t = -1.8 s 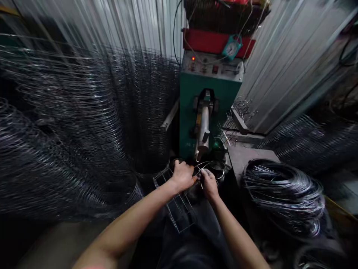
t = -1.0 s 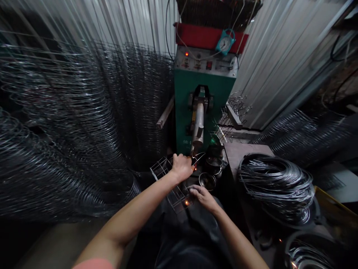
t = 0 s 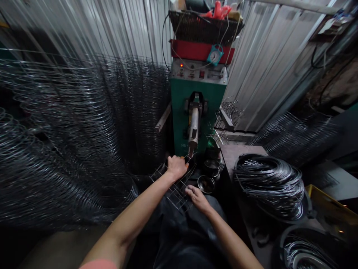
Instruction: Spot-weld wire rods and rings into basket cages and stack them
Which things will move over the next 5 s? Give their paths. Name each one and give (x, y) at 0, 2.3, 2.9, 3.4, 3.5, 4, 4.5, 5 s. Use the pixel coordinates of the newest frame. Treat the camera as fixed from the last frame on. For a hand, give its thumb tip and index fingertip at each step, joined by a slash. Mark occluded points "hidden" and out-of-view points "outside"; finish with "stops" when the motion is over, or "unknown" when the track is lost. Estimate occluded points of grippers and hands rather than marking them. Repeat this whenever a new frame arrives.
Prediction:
wire basket cage: (173, 185) (173, 198) (170, 201) (172, 193) (173, 192) (172, 185) (172, 184) (173, 181)
short wire rod: hidden hidden (195, 176) (194, 170) (194, 168) (191, 162) (190, 163) (190, 160)
left hand: (188, 162)/(183, 162) (162, 199)/(161, 196) (161, 201)/(161, 196) (162, 191)/(161, 189) (163, 189)/(162, 188) (163, 180)/(165, 180) (162, 182)/(163, 181) (162, 175)/(165, 180)
right hand: (185, 188)/(188, 195) (282, 235)/(282, 237) (196, 174)/(196, 180) (196, 168)/(196, 174) (195, 166)/(195, 172) (192, 158)/(193, 163) (189, 189)/(185, 190) (186, 184)/(183, 188)

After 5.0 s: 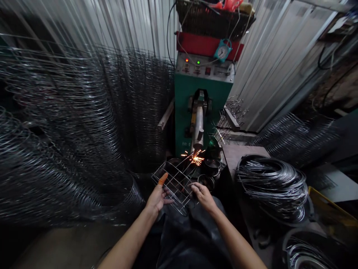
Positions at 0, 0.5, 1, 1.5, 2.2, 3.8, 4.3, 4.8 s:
wire basket cage: (176, 182) (172, 198) outside outside outside hidden hidden hidden
wire basket cage: hidden hidden (113, 206) (113, 206) (114, 204) (193, 206) (194, 200) (192, 196)
short wire rod: (194, 161) (193, 171) hidden hidden hidden hidden hidden hidden
left hand: (165, 176)/(168, 180) (163, 200)/(161, 195) outside outside (114, 204)/(112, 204) (191, 203)/(184, 188) (191, 202)/(185, 188) (184, 178)/(186, 179)
right hand: (190, 186)/(187, 190) (192, 202)/(185, 204) (185, 211)/(182, 201) (179, 208)/(178, 203) (186, 214)/(184, 211) (264, 169)/(265, 166) unknown

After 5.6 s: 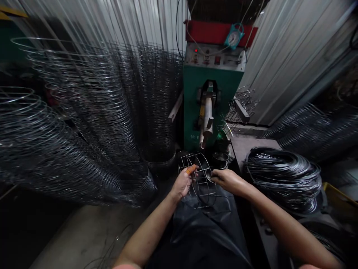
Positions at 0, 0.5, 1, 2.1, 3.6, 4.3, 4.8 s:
wire basket cage: (198, 182) (192, 178) (192, 163) (195, 162) (195, 157) (196, 157) (187, 165)
thin wire ring: (200, 179) (208, 161) (208, 156) (209, 149) (208, 147) (208, 148) (211, 158)
left hand: (194, 166)/(196, 167) (195, 178)/(193, 177) (194, 155)/(191, 157) (197, 151)/(193, 153) (197, 149)/(192, 151) (197, 144)/(193, 146) (183, 158)/(182, 159)
right hand: (214, 178)/(212, 181) (225, 161)/(224, 162) (221, 157)/(220, 158) (219, 150)/(218, 150) (215, 152)/(212, 152) (214, 147)/(213, 148) (234, 159)/(232, 150)

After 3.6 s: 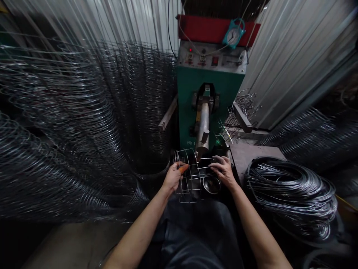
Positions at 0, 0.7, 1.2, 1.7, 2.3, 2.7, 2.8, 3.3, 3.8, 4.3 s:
wire basket cage: (188, 176) (189, 174) (177, 186) (182, 245) (182, 216) (181, 211) (180, 209) (184, 204) (191, 185) (192, 181)
thin wire ring: (204, 162) (204, 162) (207, 177) (214, 200) (206, 184) (204, 181) (204, 180) (200, 186) (204, 170) (204, 163)
left hand: (190, 166)/(185, 166) (191, 159)/(186, 160) (173, 178)/(172, 177) (165, 212)/(174, 209) unknown
right hand: (212, 167)/(209, 166) (211, 161)/(209, 161) (235, 179)/(232, 166) (213, 262)/(209, 259) (203, 224)/(198, 219) (199, 220)/(193, 216) (198, 220)/(192, 216) (207, 178)/(206, 178) (209, 165)/(209, 166) (208, 159)/(209, 161)

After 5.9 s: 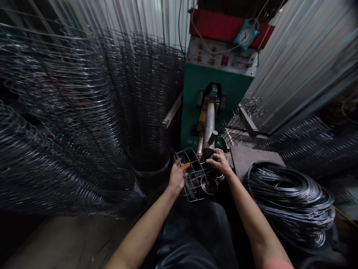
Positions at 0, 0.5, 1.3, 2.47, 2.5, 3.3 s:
wire basket cage: (191, 174) (192, 175) (192, 232) (193, 243) (194, 242) (194, 235)
thin wire ring: (203, 159) (204, 161) (193, 225) (197, 182) (197, 182) (197, 172)
left hand: (190, 163)/(182, 159) (190, 161)/(183, 158) (175, 200)/(171, 174) (188, 172)/(194, 167) (188, 172)/(194, 167) (191, 166)/(195, 164)
right hand: (206, 159)/(210, 162) (205, 158)/(209, 161) (206, 202)/(208, 196) (211, 175)/(205, 168) (211, 174)/(205, 168) (209, 169)/(204, 166)

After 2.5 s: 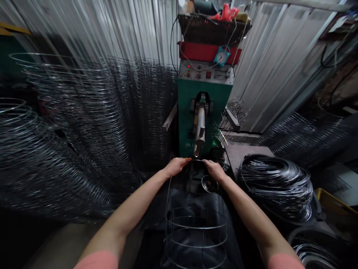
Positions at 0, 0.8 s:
thin wire ring: (195, 172) (194, 164)

